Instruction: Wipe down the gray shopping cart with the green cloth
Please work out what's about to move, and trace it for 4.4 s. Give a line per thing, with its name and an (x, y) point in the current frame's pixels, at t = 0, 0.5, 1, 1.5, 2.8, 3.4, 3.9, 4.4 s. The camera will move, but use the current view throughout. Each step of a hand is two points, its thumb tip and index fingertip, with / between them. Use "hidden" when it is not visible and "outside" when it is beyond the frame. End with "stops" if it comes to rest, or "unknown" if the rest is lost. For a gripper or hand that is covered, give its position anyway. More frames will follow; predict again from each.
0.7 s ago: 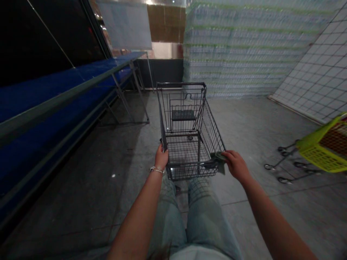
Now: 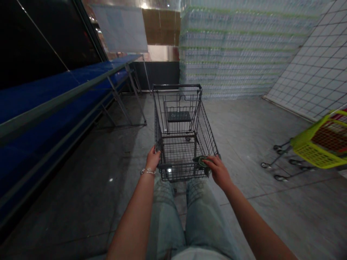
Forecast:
green cloth: (202, 162) (211, 153) (171, 166) (211, 160) (215, 157) (192, 166) (222, 159) (187, 166)
left hand: (160, 152)/(158, 144) (162, 152)/(161, 143) (164, 152)/(163, 144) (163, 152)/(160, 144) (163, 154)/(161, 144) (180, 161)/(180, 157) (190, 180)/(193, 174) (206, 197)/(204, 196)
right hand: (211, 166)/(202, 161) (218, 153)/(213, 148) (178, 168)/(174, 160) (220, 162)/(213, 157) (221, 160)/(219, 154) (198, 173)/(194, 166) (229, 163)/(227, 157) (197, 172)/(190, 168)

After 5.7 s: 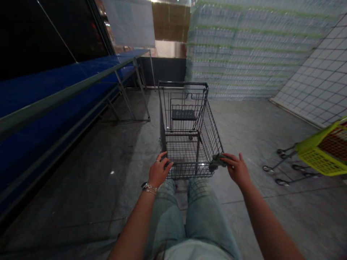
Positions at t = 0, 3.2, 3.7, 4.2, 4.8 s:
gray wire shopping cart: (188, 133) (195, 134) (195, 135) (192, 136) (192, 137)
green cloth: (218, 160) (216, 144) (211, 154) (231, 133) (237, 124)
left hand: (171, 163)/(170, 164) (193, 169)/(190, 172) (193, 173)/(193, 174) (197, 176)/(193, 180) (193, 178)/(192, 182)
right hand: (226, 164)/(217, 159) (210, 146)/(216, 142) (205, 155)/(211, 151) (228, 134)/(231, 131) (234, 125)/(237, 124)

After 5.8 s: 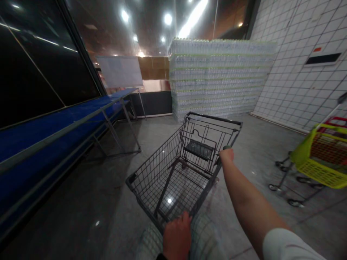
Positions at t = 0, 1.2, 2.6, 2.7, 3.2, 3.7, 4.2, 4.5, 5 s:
gray wire shopping cart: (184, 168) (182, 168) (188, 154) (188, 157) (191, 165) (190, 171) (191, 168) stops
green cloth: (223, 152) (191, 188) (210, 156) (207, 159) (154, 186) (158, 190) (162, 195) (211, 177) (203, 181)
left hand: (185, 218)/(186, 221) (180, 211)/(174, 215) (153, 176)/(144, 179) (151, 177)/(142, 179) (142, 190)/(135, 190) (127, 205)/(127, 200) (138, 204)/(128, 204) stops
right hand: (221, 150)/(226, 150) (194, 180)/(204, 170) (210, 161)/(213, 151) (209, 161)/(212, 153) (157, 193)/(162, 179) (126, 210)/(126, 197) (164, 199)/(166, 190) (215, 180)/(213, 173) (200, 182)/(203, 179)

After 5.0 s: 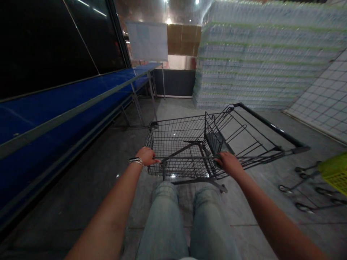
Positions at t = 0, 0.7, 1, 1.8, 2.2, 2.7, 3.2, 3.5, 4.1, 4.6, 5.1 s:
green cloth: (218, 159) (184, 160) (168, 160) (232, 160) (186, 161) (157, 160) (172, 159) (222, 158) (228, 157) (179, 162) (168, 163)
left hand: (161, 161)/(152, 160) (153, 162)/(152, 162) (160, 163)/(153, 162) (162, 161)/(153, 161) (162, 163)/(155, 162) (158, 165)/(154, 162) (163, 162)/(154, 161) (163, 162)/(153, 162) (163, 160)/(155, 160) (163, 164)/(155, 163) (162, 164)/(154, 163)
right hand: (215, 159)/(218, 158) (155, 163)/(153, 160) (171, 162)/(169, 158) (232, 163)/(235, 162) (185, 164)/(190, 161) (158, 166)/(162, 162) (177, 162)/(180, 159) (223, 160)/(224, 156) (227, 160)/(229, 156) (179, 167)/(184, 161) (171, 166)/(174, 162)

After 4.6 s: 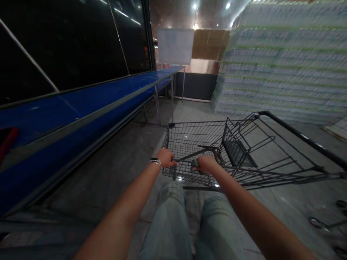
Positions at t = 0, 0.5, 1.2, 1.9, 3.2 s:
green cloth: (195, 165) (184, 164) (282, 178) (182, 159) hidden
right hand: (194, 169)/(199, 164) (187, 168)/(190, 164) (284, 178)/(284, 176) (184, 163)/(187, 161) unknown

